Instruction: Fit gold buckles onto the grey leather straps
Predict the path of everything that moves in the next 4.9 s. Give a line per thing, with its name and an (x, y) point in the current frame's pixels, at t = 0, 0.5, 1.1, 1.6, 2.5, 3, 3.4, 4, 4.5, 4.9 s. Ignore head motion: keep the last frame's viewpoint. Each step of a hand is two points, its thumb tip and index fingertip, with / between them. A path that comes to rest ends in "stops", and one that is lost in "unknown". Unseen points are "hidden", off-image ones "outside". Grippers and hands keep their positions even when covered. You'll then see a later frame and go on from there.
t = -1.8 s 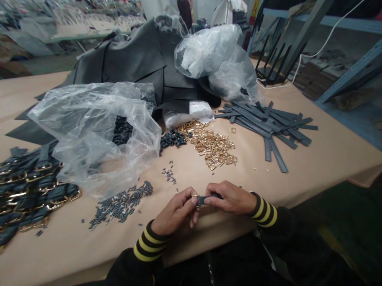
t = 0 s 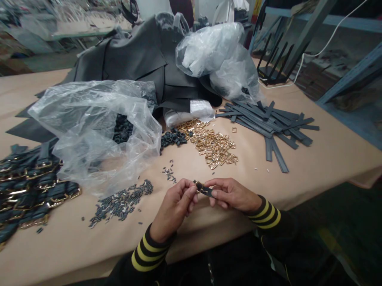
grey leather strap: (206, 191) (200, 194) (204, 186) (203, 189) (198, 188) (197, 188) (197, 188) (209, 209) (204, 198) (203, 191)
gold buckle: (198, 185) (208, 196) hidden hidden (204, 192) (205, 193) (204, 193) (203, 200) (193, 195) (187, 190)
left hand: (197, 188)/(195, 194) (206, 196)/(207, 201) (206, 191)/(202, 189) (200, 185)/(199, 191) (202, 190)/(201, 193) (204, 190)/(202, 191) (202, 190)/(201, 190) (206, 206)/(205, 193) (200, 197)/(195, 198) (198, 191)/(197, 191)
right hand: (212, 192)/(204, 188) (212, 197)/(209, 196) (206, 193)/(209, 187) (207, 194)/(205, 191) (207, 193)/(208, 192) (207, 193)/(211, 189) (207, 193)/(212, 189) (206, 202)/(209, 197) (209, 198)/(207, 204) (204, 195)/(206, 198)

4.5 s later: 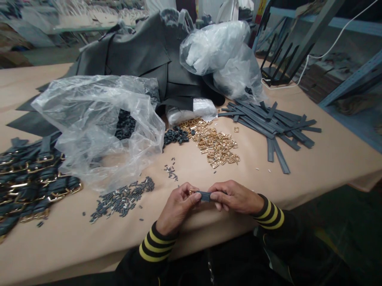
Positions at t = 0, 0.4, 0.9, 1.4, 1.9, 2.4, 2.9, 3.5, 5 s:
grey leather strap: (205, 196) (204, 190) (201, 177) (202, 175) (200, 181) (205, 179) (209, 174) (214, 171) (202, 191)
gold buckle: (195, 193) (188, 188) (181, 181) (181, 181) (184, 183) (188, 184) (188, 185) hidden hidden
small grey leather loop: hidden hidden hidden (189, 147) (204, 180) (204, 180) (201, 182) (202, 182) (206, 190)
left hand: (201, 195)/(196, 197) (199, 189)/(199, 189) (192, 178)/(192, 185) (192, 178)/(191, 184) (194, 180)/(194, 188) (198, 181)/(197, 187) (198, 183)/(198, 187) (197, 182)/(201, 187) (205, 193)/(206, 196)
right hand: (210, 197)/(208, 202) (206, 194)/(207, 196) (186, 139)/(185, 140) (192, 146)/(190, 147) (205, 180)/(203, 179) (204, 181)/(200, 180) (203, 185)/(199, 180) (198, 185)/(199, 186) (210, 194)/(219, 204)

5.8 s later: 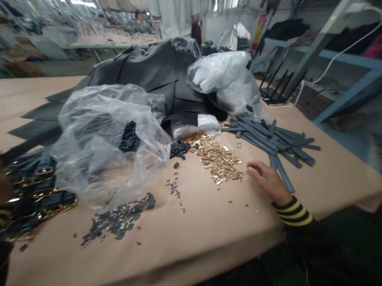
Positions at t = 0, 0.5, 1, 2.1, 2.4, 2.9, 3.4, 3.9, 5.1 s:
grey leather strap: hidden hidden hidden (231, 184) (229, 190) (225, 203) (232, 188) (227, 199) (213, 211)
right hand: (250, 169)/(247, 166) (268, 146)/(269, 144) (264, 145)/(265, 142) (241, 189)/(235, 185) (234, 196)/(227, 186) (226, 199)/(227, 198) (234, 185)/(233, 183) (226, 207)/(220, 202) (215, 215)/(213, 216)

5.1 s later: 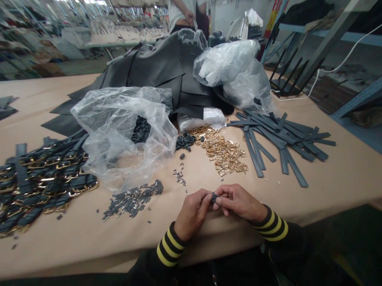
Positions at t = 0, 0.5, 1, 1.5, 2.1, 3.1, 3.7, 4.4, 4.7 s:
grey leather strap: (214, 198) (221, 179) (215, 175) (215, 186) (214, 190) (240, 170) (226, 178) (223, 179) (221, 181)
small grey leather loop: (182, 156) (182, 157) (197, 168) (211, 183) (211, 190) hidden (230, 184) (229, 186) (227, 188)
gold buckle: hidden hidden hidden hidden hidden (220, 165) (217, 179) (213, 186) (212, 184)
left hand: (212, 197)/(216, 199) (185, 164)/(187, 160) (197, 168)/(196, 170) (211, 184)/(211, 183) (219, 191)/(216, 195) (222, 170)/(224, 168) (219, 178)/(217, 175) (212, 187)/(214, 187) (216, 186)/(214, 188)
right hand: (215, 201)/(214, 202) (221, 186)/(221, 186) (215, 178)/(213, 185) (216, 188)/(219, 197) (216, 190)/(214, 188) (237, 177)/(237, 178) (220, 187)/(217, 178) (219, 185)/(220, 189) (215, 192)/(216, 192)

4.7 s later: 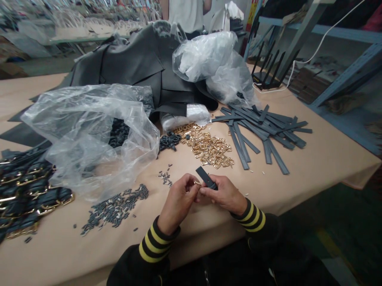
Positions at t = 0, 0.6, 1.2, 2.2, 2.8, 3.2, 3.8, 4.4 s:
grey leather strap: (207, 179) (208, 180) (209, 182) (199, 190) (198, 190) (207, 192) (201, 204) (201, 212)
gold buckle: (198, 183) (199, 184) (199, 188) (202, 196) (205, 192) (207, 189) (205, 202) (200, 210)
left hand: (202, 184)/(200, 187) (199, 185)/(200, 185) (198, 186)/(199, 185) (204, 195)/(203, 194) (197, 190)/(199, 192) (200, 195)/(206, 193) (203, 200)/(202, 205) (199, 209)/(199, 209)
right hand: (201, 191)/(203, 190) (201, 190)/(204, 192) (210, 183)/(209, 185) (208, 197)/(202, 197) (207, 194)/(204, 194) (208, 191)/(212, 189) (207, 204)/(209, 196) (211, 210)/(209, 209)

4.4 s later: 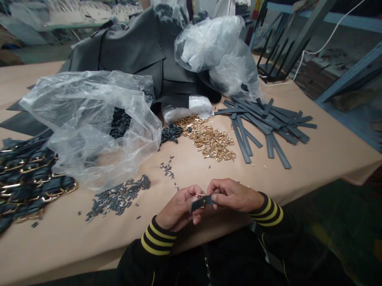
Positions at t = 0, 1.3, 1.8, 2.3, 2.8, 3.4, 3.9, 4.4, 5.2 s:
grey leather strap: (202, 203) (204, 180) (201, 174) (208, 170) (210, 169) stops
gold buckle: (201, 200) (186, 182) (184, 178) (187, 180) (189, 181) (189, 182) (192, 182) (191, 183) hidden
small grey leather loop: hidden hidden (175, 146) (206, 173) (204, 173) (203, 176) (205, 178) (204, 180) (201, 181)
left hand: (201, 199)/(200, 199) (197, 181)/(195, 189) (193, 177)/(192, 184) (195, 178)/(195, 182) (198, 180)/(198, 184) (198, 181)/(198, 185) (200, 183)/(200, 188) (200, 184)/(199, 188) (199, 181)/(201, 185)
right hand: (212, 201)/(210, 200) (192, 166)/(195, 167) (177, 146)/(177, 144) (209, 175)/(207, 170) (203, 173)/(206, 172) (205, 180)/(204, 174) (208, 181)/(209, 176) (208, 183)/(209, 178) (203, 184)/(204, 181)

